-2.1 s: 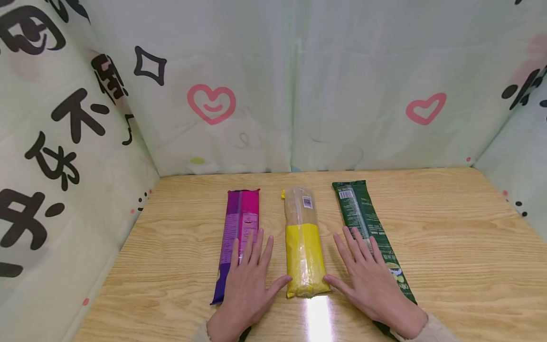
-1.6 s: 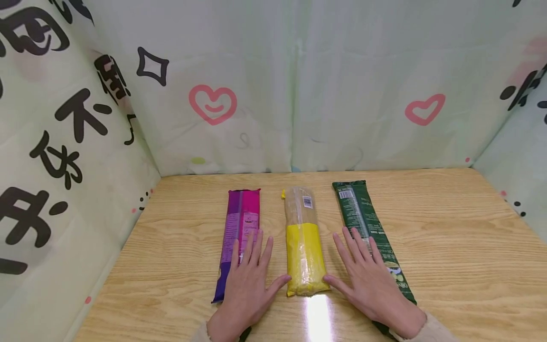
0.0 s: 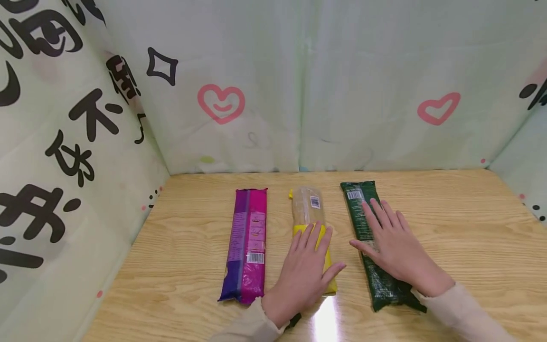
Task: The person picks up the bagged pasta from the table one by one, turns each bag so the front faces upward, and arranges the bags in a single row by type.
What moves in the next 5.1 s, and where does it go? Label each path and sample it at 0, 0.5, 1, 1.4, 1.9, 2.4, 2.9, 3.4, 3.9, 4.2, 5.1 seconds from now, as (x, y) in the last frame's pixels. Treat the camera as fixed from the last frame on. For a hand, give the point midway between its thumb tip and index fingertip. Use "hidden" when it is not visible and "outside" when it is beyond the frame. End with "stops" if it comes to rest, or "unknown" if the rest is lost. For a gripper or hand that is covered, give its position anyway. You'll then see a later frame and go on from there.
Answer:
left hand: (344, 243) (357, 238) (363, 235) (369, 237) (370, 239) (373, 240) stops
right hand: (362, 220) (373, 209) (380, 202) (384, 205) (385, 210) (384, 212) (385, 214) (385, 213) (385, 212) stops

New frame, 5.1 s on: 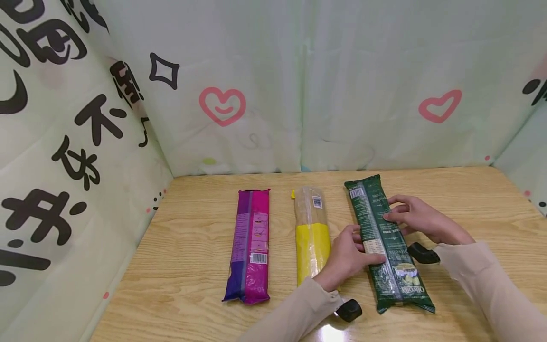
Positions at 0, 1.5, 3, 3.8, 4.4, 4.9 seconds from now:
left hand: (378, 238) (385, 240) (378, 235) (381, 233) (379, 227) (379, 226)

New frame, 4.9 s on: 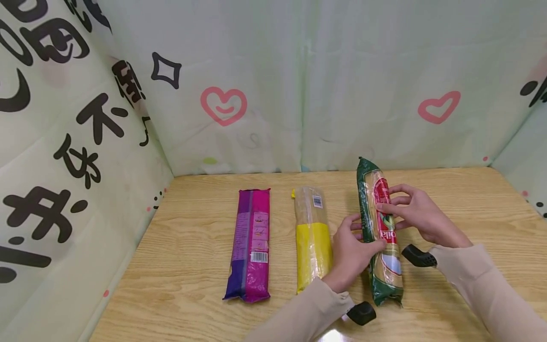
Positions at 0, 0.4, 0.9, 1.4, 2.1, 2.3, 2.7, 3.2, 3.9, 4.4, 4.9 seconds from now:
left hand: (379, 225) (379, 225) (375, 224) (373, 222) (376, 222) (377, 224) (374, 225) (373, 224) (374, 229) (375, 230) (367, 224)
right hand: (385, 198) (386, 199) (385, 202) (391, 203) (394, 204) (394, 202) (392, 200) (393, 198) (392, 204) stops

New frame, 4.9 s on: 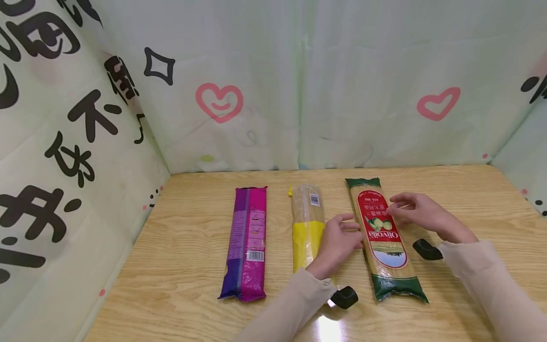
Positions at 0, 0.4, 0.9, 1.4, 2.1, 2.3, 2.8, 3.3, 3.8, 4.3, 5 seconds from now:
left hand: (365, 223) (352, 216) (332, 211) (307, 211) (297, 219) (297, 222) (303, 228) (305, 228) (305, 228) (305, 227) (308, 220)
right hand: (392, 204) (380, 202) (360, 204) (350, 207) (340, 216) (338, 217) (333, 219) (328, 222) (328, 221) (327, 219) (328, 215)

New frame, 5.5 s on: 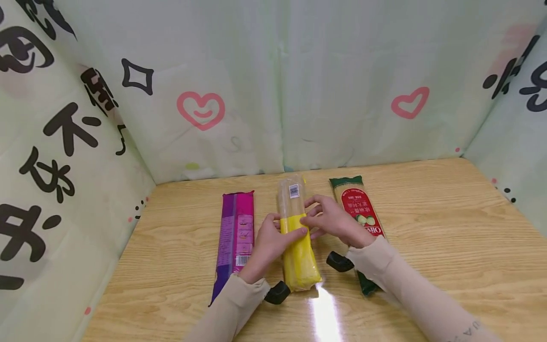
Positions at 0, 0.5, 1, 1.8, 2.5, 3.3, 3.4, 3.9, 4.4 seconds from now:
right hand: (309, 213) (306, 213) (309, 209) (310, 202) stops

